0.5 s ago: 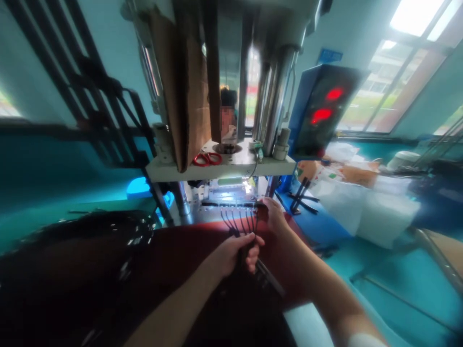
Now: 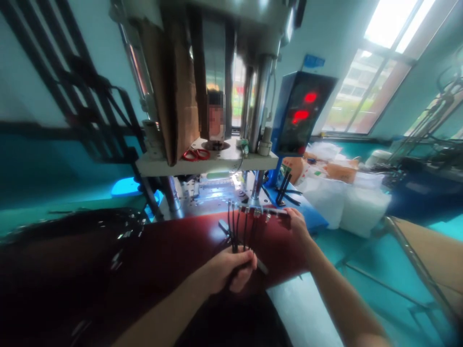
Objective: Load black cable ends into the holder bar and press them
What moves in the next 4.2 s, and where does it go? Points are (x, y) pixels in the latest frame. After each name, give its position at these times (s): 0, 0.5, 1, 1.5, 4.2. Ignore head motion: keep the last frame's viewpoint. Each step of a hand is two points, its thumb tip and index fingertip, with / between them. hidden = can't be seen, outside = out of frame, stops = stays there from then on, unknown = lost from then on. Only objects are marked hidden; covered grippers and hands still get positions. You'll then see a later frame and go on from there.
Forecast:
black metal holder bar: (262, 209) (265, 228) hidden hidden (258, 220)
bunch of black cables: (238, 256) (213, 228) outside hidden hidden
left hand: (255, 254)/(255, 270) (230, 218)/(230, 232) outside unknown
right hand: (284, 208)/(283, 210) (278, 239)/(273, 234) unknown

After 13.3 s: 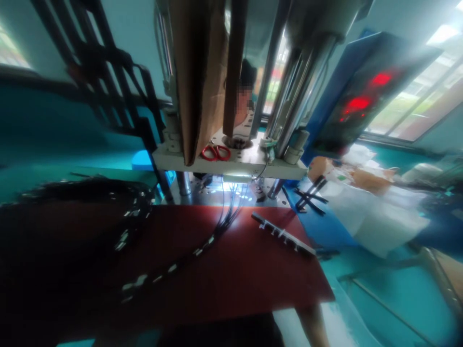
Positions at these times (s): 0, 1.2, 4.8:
right hand: (294, 294)/(296, 285) (296, 297)/(299, 283) outside/(218, 321)

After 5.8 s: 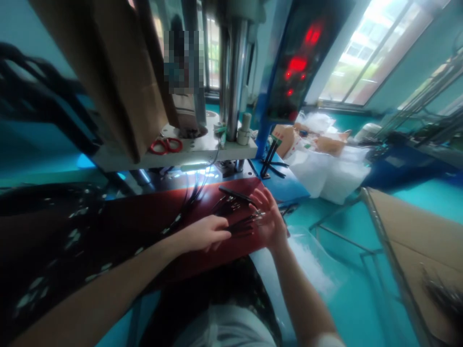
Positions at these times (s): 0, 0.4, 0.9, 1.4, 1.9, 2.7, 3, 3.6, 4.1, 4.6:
black metal holder bar: (244, 200) (244, 200) (243, 200) (251, 204) (247, 205) (251, 203) (246, 204) (253, 202) (248, 202) (254, 202)
bunch of black cables: (228, 223) (223, 214) (220, 211) (222, 212) (223, 213) (222, 212) (221, 211) (221, 211) (219, 212) (225, 224)
left hand: (233, 234)/(224, 237) (253, 225)/(252, 230) (249, 222)/(245, 223) (250, 221)/(246, 226) (251, 228)/(251, 232) (252, 222)/(249, 224) (248, 220)/(248, 223) (249, 210)/(245, 216) (249, 211)/(247, 216) (243, 203)/(243, 201)
right hand: (269, 205)/(261, 190) (246, 203)/(233, 199) (267, 213)/(264, 211) (259, 213)/(251, 206) (254, 216)/(248, 208) (259, 218)/(253, 208) (254, 218)/(248, 207) (261, 218)/(256, 207) (254, 218)/(250, 207) (261, 217)/(256, 207)

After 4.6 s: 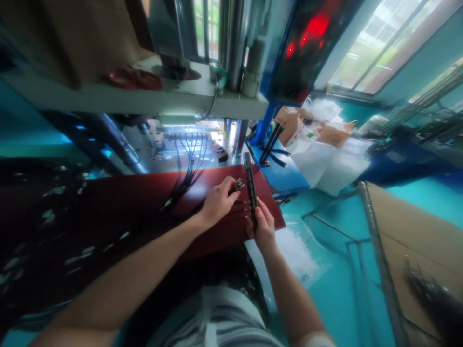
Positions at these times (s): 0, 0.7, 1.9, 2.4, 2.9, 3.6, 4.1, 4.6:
black metal holder bar: (251, 190) (247, 192) (247, 193) (243, 192) (245, 190) (243, 192) (240, 188) (246, 190)
left hand: (239, 191)/(239, 188) (243, 194)/(243, 199) (239, 188)/(236, 197) (239, 185)/(238, 193) (238, 183)/(235, 187) (233, 177)/(229, 182) (232, 180)/(229, 184) (231, 174)/(232, 173)

